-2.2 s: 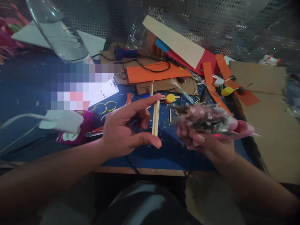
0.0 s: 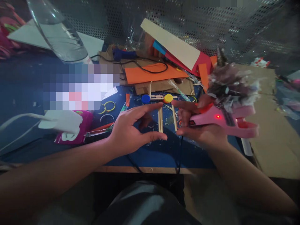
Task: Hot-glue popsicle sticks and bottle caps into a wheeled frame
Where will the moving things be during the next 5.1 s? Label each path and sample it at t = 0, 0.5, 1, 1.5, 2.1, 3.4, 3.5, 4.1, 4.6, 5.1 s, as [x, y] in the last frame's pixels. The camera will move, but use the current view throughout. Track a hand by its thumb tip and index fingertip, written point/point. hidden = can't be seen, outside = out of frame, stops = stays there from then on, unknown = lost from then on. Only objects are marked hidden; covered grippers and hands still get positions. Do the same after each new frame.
pink hot glue gun: [224, 112] [217, 122] [214, 125] [212, 125] [217, 126] [209, 119] [209, 118] [208, 117] [203, 115] [200, 122]
bundle of glued wooden sticks: [160, 120] [162, 124] [163, 125] [163, 126] [161, 126] [165, 133] [165, 133] [166, 135] [165, 134] [163, 129]
single short wooden stick: [174, 118] [167, 124] [166, 125] [164, 125] [163, 126] hidden hidden hidden hidden hidden
left hand: [170, 140]/[163, 106] [172, 147]/[166, 109] [173, 147]/[167, 111] [174, 148]/[168, 112] [170, 144]/[166, 113] [171, 146]/[174, 122] [170, 146]/[173, 122] [171, 149]/[180, 124] [172, 149]/[176, 124] [171, 144]/[174, 116]
right hand: [171, 134]/[188, 114] [167, 138]/[168, 119] [165, 138]/[172, 127] [161, 138]/[164, 124] [168, 128]/[172, 121] [164, 129]/[172, 128] [165, 130]/[175, 126] [165, 131]/[178, 124] [163, 131]/[175, 127] [159, 137]/[166, 139]

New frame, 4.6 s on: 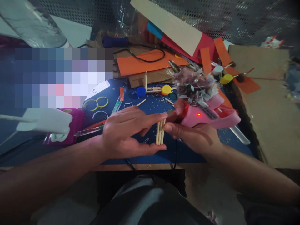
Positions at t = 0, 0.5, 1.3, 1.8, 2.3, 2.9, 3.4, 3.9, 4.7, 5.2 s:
pink hot glue gun: [204, 108] [201, 116] [203, 110] [204, 107] [198, 106] [196, 103] [199, 101] [202, 100] [202, 102] [202, 103]
bundle of glued wooden sticks: [160, 132] [158, 126] [161, 133] [162, 136] [162, 134] [162, 132] [161, 130] [162, 127] [160, 130] [161, 130]
left hand: [168, 147]/[172, 120] [167, 142]/[169, 111] [170, 151]/[176, 119] [170, 154]/[174, 123] [169, 151]/[173, 121] [169, 149]/[169, 117] [166, 148]/[165, 115] [168, 151]/[166, 111] [162, 142]/[164, 116] [162, 143]/[164, 119]
right hand: [156, 129]/[172, 122] [152, 136]/[162, 137] [156, 128]/[173, 121] [160, 127]/[174, 118] [157, 125]/[172, 117] [167, 118]/[170, 118] [163, 119]/[168, 111] [164, 116]/[172, 110] [162, 116]/[170, 112] [160, 119]/[167, 116]

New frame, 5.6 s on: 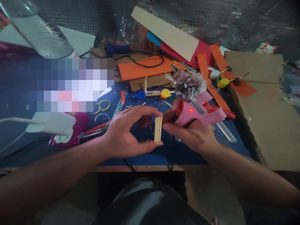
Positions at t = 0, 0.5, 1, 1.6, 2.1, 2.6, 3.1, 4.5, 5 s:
pink hot glue gun: [196, 107] [195, 108] [194, 108] [194, 108] [192, 109] stops
left hand: [162, 143]/[162, 118] [164, 143]/[167, 116] [164, 141]/[165, 116] [167, 147]/[164, 117] [164, 145]/[163, 118] [163, 143]/[163, 118] [163, 144]/[163, 118] [167, 154]/[170, 119] [167, 153]/[168, 120]
right hand: [158, 126]/[169, 117] [155, 128]/[171, 118] [155, 128]/[169, 117] [155, 129]/[169, 116] [155, 132]/[169, 120] [155, 132]/[170, 119] [154, 132]/[167, 120] [155, 138]/[170, 120] [155, 130]/[169, 122]

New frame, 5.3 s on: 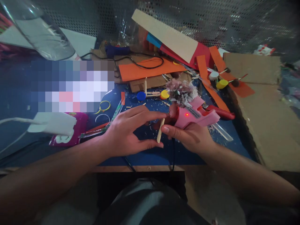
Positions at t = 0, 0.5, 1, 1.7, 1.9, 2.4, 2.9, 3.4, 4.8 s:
pink hot glue gun: [189, 111] [187, 112] [202, 93] [252, 118] [254, 119] [236, 114] [229, 117] [232, 114] [232, 114]
bundle of glued wooden sticks: [160, 131] [160, 130] [155, 123] [157, 124] [157, 124] [155, 121] [155, 121] [157, 124] [171, 118]
left hand: [165, 149]/[166, 118] [165, 146]/[162, 118] [163, 140]/[158, 109] [163, 141]/[159, 111] [162, 141]/[158, 111] [161, 137]/[156, 109] [161, 135]/[155, 110] [162, 139]/[158, 117] [184, 135]/[168, 115]

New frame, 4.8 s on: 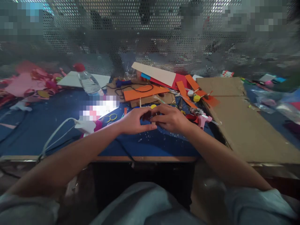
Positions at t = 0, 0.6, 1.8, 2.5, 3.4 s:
stick frame with blue and yellow bottle cap wheels: [148, 108] [148, 112] [150, 125] [152, 123] [150, 128]
left hand: [158, 127]/[152, 118] [139, 112]/[146, 99] [141, 123]/[151, 111] [142, 116]/[147, 118] [143, 118]/[151, 120]
right hand: [153, 119]/[148, 123] [154, 111]/[152, 107] [152, 114]/[154, 115] [156, 110]/[158, 112] [155, 121]/[155, 118]

